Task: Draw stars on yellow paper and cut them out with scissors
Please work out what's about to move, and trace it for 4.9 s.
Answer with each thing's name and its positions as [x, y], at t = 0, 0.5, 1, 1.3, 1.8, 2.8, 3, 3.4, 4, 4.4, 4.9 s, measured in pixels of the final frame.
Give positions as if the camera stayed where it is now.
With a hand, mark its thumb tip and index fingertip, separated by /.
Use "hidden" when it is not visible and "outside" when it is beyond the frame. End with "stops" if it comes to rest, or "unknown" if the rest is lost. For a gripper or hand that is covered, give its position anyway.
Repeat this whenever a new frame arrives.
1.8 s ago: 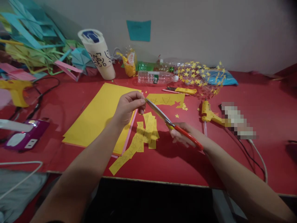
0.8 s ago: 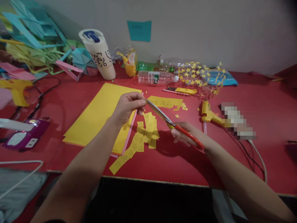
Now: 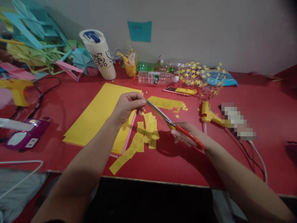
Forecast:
red-handled scissors: [173, 125] [174, 124] [173, 124] [172, 124] [173, 124] [172, 125] [172, 124] [172, 125] [172, 125] [172, 124] [194, 105]
yellow paper strip with star cutouts: [165, 103] [166, 103] [165, 103] [157, 86] [154, 88] [150, 90] [152, 88] [156, 90] [155, 91] [155, 89] [169, 104]
left hand: [147, 103]/[144, 104] [147, 102]/[144, 103] [148, 102]/[144, 103] [149, 103]/[145, 104] [150, 106]/[144, 107] [150, 102]/[146, 89] [149, 104]/[152, 96] [148, 105]/[153, 97] [149, 105]/[154, 97] [150, 105]/[154, 96] [167, 120]/[172, 110]
right hand: [166, 132]/[176, 136] [166, 132]/[178, 136] [166, 132]/[178, 136] [165, 132]/[176, 135] [168, 131]/[176, 138] [164, 132]/[174, 136] [164, 132]/[176, 136] [164, 132]/[175, 137] [163, 132]/[174, 138] [163, 132]/[176, 136] [184, 106]/[187, 119]

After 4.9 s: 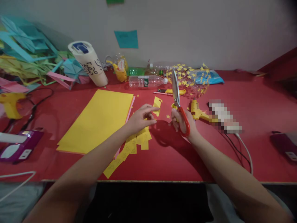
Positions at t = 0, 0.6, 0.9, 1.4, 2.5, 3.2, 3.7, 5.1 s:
red-handled scissors: [178, 105] [183, 103] [180, 104] [173, 110] [164, 121] stops
yellow paper strip with star cutouts: [157, 106] [163, 100] [160, 102] [160, 112] [138, 91] stops
left hand: [156, 121]/[161, 111] [165, 122]/[169, 108] [157, 110]/[160, 108] [157, 119]/[155, 111] [140, 100]/[137, 103] stops
right hand: [168, 107]/[175, 119] [172, 104]/[177, 114] [169, 106]/[175, 116] [161, 115]/[169, 121] [155, 127]/[171, 129] [155, 128]/[166, 134] stops

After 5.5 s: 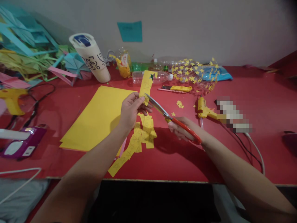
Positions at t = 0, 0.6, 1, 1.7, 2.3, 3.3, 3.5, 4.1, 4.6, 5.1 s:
yellow paper strip with star cutouts: [146, 87] [146, 87] [139, 87] [139, 87] [139, 88] [151, 85] [150, 86] [151, 92] [153, 96] [153, 97]
left hand: [146, 97]/[143, 99] [146, 97]/[142, 101] [146, 99]/[146, 102] [146, 99]/[146, 101] [146, 99]/[146, 101] [143, 95]/[138, 95] [143, 95]/[139, 97] [143, 96]/[142, 98] [145, 98]/[143, 100] [145, 99]/[142, 101]

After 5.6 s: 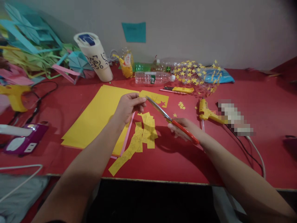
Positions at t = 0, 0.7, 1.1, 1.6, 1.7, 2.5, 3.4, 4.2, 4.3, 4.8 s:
yellow paper strip with star cutouts: [155, 98] [155, 99] [154, 99] [154, 99] [154, 99] [155, 89] [155, 85] stops
left hand: [147, 99]/[143, 102] [147, 100]/[143, 103] [148, 101]/[141, 103] [147, 101]/[141, 104] [147, 101]/[141, 104] [147, 100]/[145, 104] [150, 100]/[149, 103] stops

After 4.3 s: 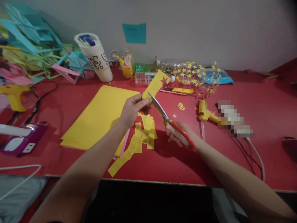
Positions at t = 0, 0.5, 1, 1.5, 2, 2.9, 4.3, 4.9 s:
yellow paper strip with star cutouts: [155, 85] [155, 86] [157, 94] [149, 95] [148, 99] [147, 99] [155, 100] [157, 100]
left hand: [150, 101]/[149, 104] [150, 101]/[148, 104] [145, 96]/[143, 100] [144, 94]/[143, 99] [145, 97]/[144, 103] [144, 98]/[143, 104] [146, 101]/[146, 106] [147, 101]/[146, 107]
right hand: [162, 125]/[171, 134] [161, 126]/[173, 133] [160, 127]/[172, 133] [159, 128]/[171, 133] [160, 130]/[172, 134] [160, 130]/[171, 134] [160, 129]/[171, 135] [161, 127]/[170, 136]

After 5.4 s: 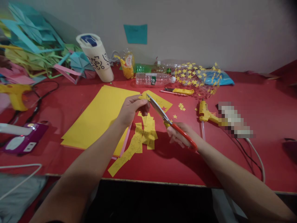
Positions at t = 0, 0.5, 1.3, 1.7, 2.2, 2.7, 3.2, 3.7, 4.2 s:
yellow paper strip with star cutouts: [157, 100] [150, 99] [148, 102] [146, 97] [146, 96] [146, 96] [146, 97] [145, 99] [144, 100]
left hand: [148, 102]/[148, 108] [145, 98]/[144, 104] [145, 100]/[143, 102] [147, 100]/[146, 103] [145, 100]/[143, 104] [144, 100]/[144, 104] [144, 101]/[144, 105] [143, 104]/[142, 109] [143, 104]/[141, 109]

